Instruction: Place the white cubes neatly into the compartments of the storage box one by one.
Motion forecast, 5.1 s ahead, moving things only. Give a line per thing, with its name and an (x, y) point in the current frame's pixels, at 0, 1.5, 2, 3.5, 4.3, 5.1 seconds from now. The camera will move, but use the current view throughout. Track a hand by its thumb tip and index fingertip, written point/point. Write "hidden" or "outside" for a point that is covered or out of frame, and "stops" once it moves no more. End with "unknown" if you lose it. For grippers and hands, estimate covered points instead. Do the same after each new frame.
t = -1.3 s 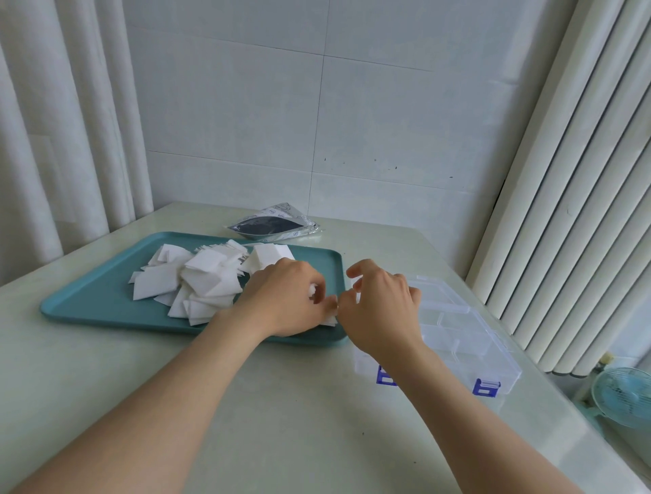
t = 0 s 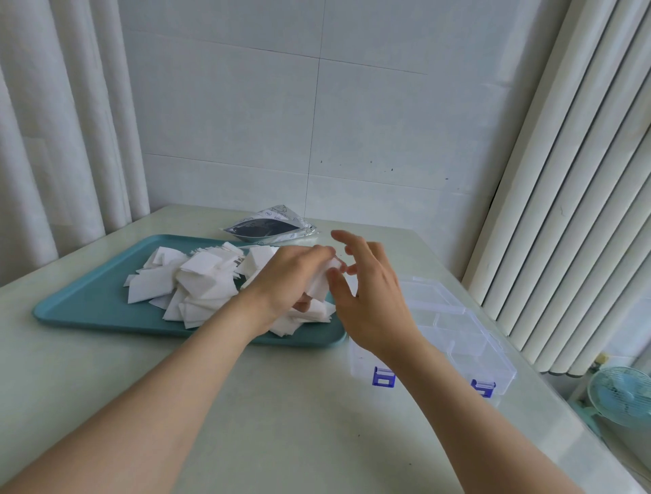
stack of white square pads: (321, 280) (320, 290) (322, 286) (398, 329) hidden hidden
stack of white square pads: hidden hidden hidden (277, 317) (294, 309) (301, 257)
left hand: (332, 249)/(345, 272) (348, 271)/(358, 282) (350, 277)/(358, 291) (367, 317)/(380, 324) (324, 322)/(301, 315) (292, 251)/(291, 268)
right hand: (334, 270)/(331, 236) (334, 290)/(321, 238) (314, 313)/(310, 259) (399, 314)/(401, 307) (344, 295)/(342, 300) (338, 295)/(331, 286)

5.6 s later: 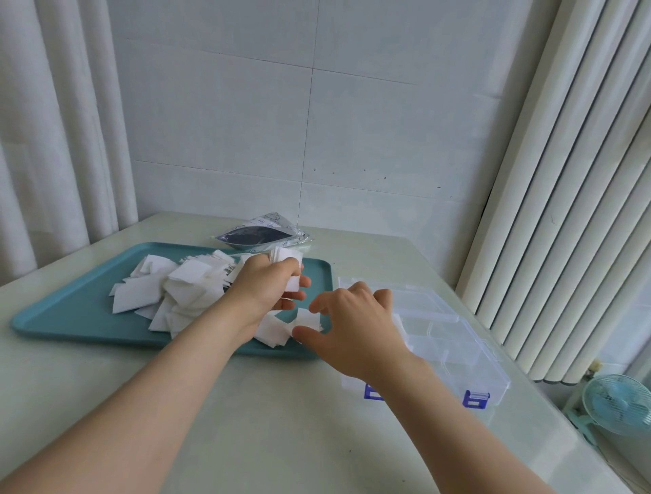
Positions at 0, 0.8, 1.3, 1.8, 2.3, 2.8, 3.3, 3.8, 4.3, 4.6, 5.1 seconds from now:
stack of white square pads: (288, 267) (293, 272) (308, 292) (309, 291) (316, 287) (316, 289) (308, 289) (301, 279) (289, 275) (292, 280) (301, 297)
white square pad: (308, 321) (306, 311) (310, 289) hidden hidden hidden hidden hidden hidden hidden hidden
white square pad: hidden (297, 333) (297, 349) stops
left hand: (293, 269)/(301, 271) (288, 276)/(305, 277) (318, 274)/(340, 285) (316, 288)/(336, 289) (333, 292)/(340, 293) (344, 291)/(350, 291) (337, 292)/(340, 292) (324, 255)/(335, 271) (296, 256)/(306, 270) (300, 227)/(341, 280) (334, 286)/(342, 304)
right hand: (292, 320)/(308, 299) (321, 306)/(323, 315) (328, 278)/(325, 261) (336, 278)/(323, 253) (301, 317)/(314, 254) (293, 317)/(313, 253) (294, 319)/(304, 253) (309, 290)/(313, 280) (309, 278)/(311, 279) (330, 275)/(324, 270) (320, 289)/(312, 273)

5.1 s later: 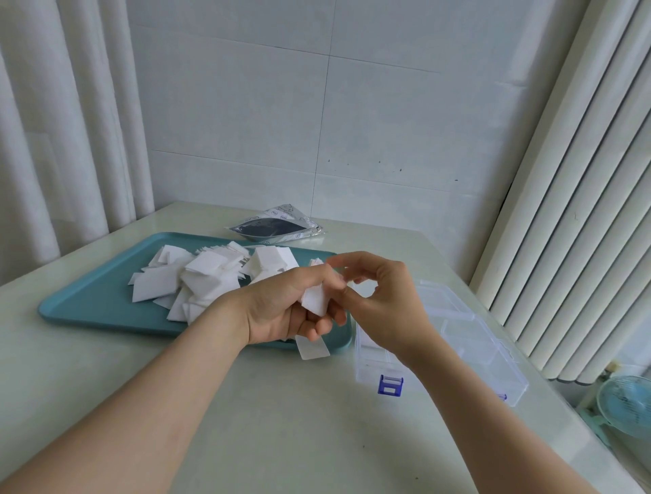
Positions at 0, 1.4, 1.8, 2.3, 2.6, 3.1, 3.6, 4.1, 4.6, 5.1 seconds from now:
stack of white square pads: (316, 292) (305, 284) (321, 295) (319, 287) (326, 279) (354, 272) (414, 304) (433, 329) (434, 336) (437, 339)
white square pad: (312, 346) (320, 288) (321, 295) hidden hidden hidden hidden hidden hidden hidden
stack of white square pads: hidden hidden hidden hidden hidden (288, 326) (288, 326) (288, 326) (288, 326) (300, 332)
left hand: (349, 282)/(357, 300) (314, 227)/(341, 291) (335, 234)/(374, 286) (355, 283)/(358, 288) (356, 280)/(353, 291) (361, 299)/(367, 267) (367, 317)/(391, 327) (372, 325)/(413, 323) (388, 325)/(406, 328) (285, 287)/(293, 286)
right hand: (336, 284)/(328, 269) (337, 281)/(334, 272) (332, 275)/(331, 278) (311, 319)/(318, 259) (337, 303)/(335, 283) (375, 267)/(353, 256) (433, 290)/(418, 276) (450, 320)/(445, 303) (440, 308)/(460, 325) (353, 307)/(346, 311)

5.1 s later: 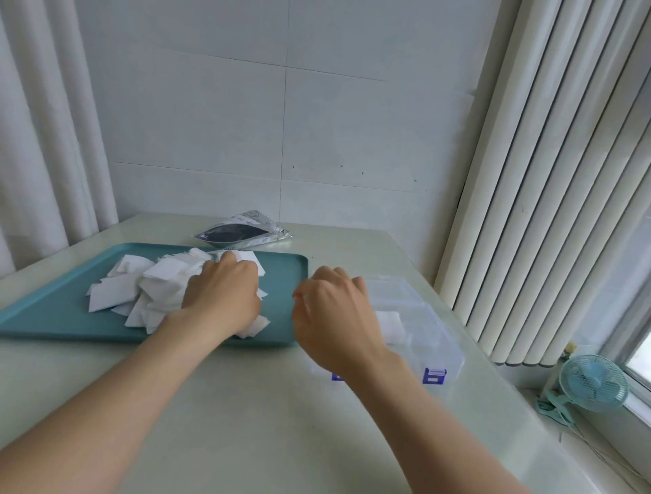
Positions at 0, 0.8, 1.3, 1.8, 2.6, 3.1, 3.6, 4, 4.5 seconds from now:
stack of white square pads: (247, 324) (217, 313) (225, 298) (235, 279) (234, 298) (226, 294) (227, 296) (233, 293) (234, 280)
white square pad: hidden (243, 318) (279, 274) (280, 268) (264, 301) hidden hidden hidden hidden
left hand: (243, 286)/(252, 286) (215, 314)/(243, 309) (229, 277)/(232, 284) (265, 272)/(272, 264) (282, 283)/(282, 286) (292, 291)/(292, 294) (294, 298)/(300, 296) (296, 292)/(306, 299) (281, 308)/(307, 279)
right hand: (306, 300)/(300, 305) (252, 311)/(248, 305) (302, 294)/(288, 256) (297, 270)/(289, 265) (258, 325)/(257, 270) (246, 326)/(267, 288) (246, 332)/(254, 273) (251, 324)/(270, 299) (284, 290)/(258, 274)

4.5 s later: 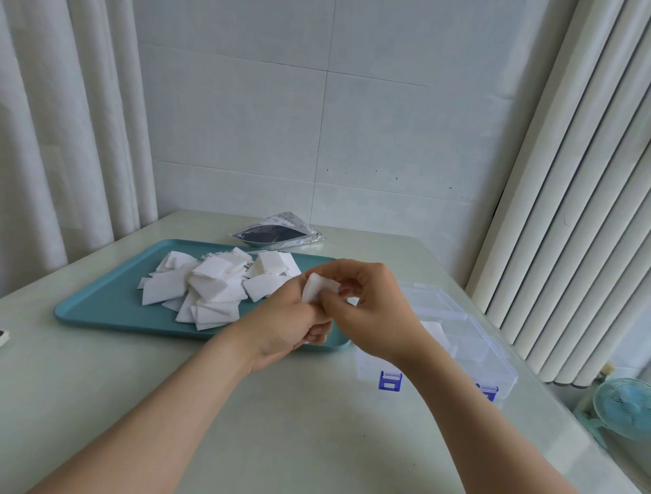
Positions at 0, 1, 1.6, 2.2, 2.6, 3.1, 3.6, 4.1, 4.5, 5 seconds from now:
stack of white square pads: (319, 289) (436, 318) (437, 337) (433, 343) hidden hidden hidden hidden hidden hidden
stack of white square pads: hidden (305, 304) (305, 304) (305, 304) (305, 304) (305, 304) (301, 299) (313, 309) (327, 319) (336, 294)
left hand: (330, 313)/(355, 286) (388, 345)/(390, 324) (385, 342)/(409, 330) (395, 342)/(417, 337) (335, 300)/(343, 298) (324, 330)/(287, 318) (290, 284)/(299, 283) (308, 314)/(309, 299) (307, 319)/(320, 318) (321, 294)/(339, 276)
right hand: (335, 296)/(310, 279) (445, 304)/(430, 299) (439, 320)/(443, 318) (442, 325)/(443, 311) (437, 304)/(442, 325) (358, 311)/(345, 301) (360, 305)/(343, 301) (339, 313)/(326, 311) (349, 309)/(338, 309) (347, 294)/(349, 275)

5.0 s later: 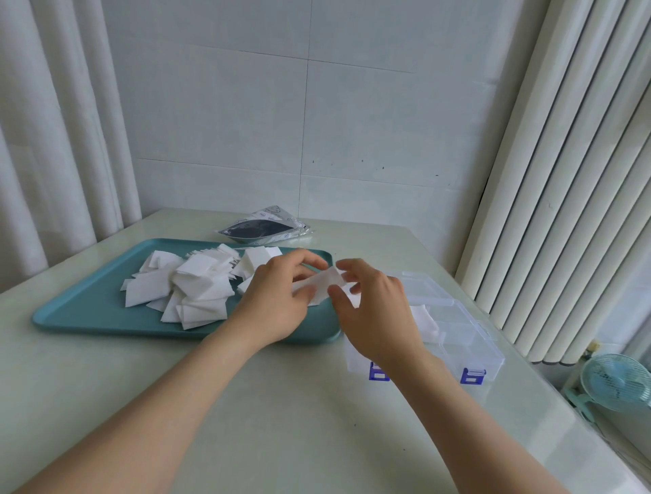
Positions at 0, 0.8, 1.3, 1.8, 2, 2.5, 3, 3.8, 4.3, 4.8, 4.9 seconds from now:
stack of white square pads: (321, 285) (340, 288) (327, 291) (330, 287) (327, 296) (318, 300) (320, 288) (332, 286) (408, 286) (395, 301) (393, 309)
left hand: (308, 287)/(325, 268) (321, 284)/(335, 283) (319, 278)/(326, 285) (332, 290)/(332, 283) (337, 302)/(334, 294) (336, 286)/(346, 298) (347, 290)/(349, 304) (336, 283)/(347, 291) (362, 312)/(381, 306) (369, 305)/(384, 311) (365, 309)/(380, 305)
right hand: (334, 285)/(335, 266) (361, 281)/(347, 260) (344, 286)/(334, 265) (356, 280)/(331, 251) (354, 281)/(325, 262) (308, 333)/(311, 259) (304, 324)/(315, 259) (337, 288)/(318, 277) (417, 269)/(394, 263) (408, 289)/(378, 277) (400, 294)/(378, 279)

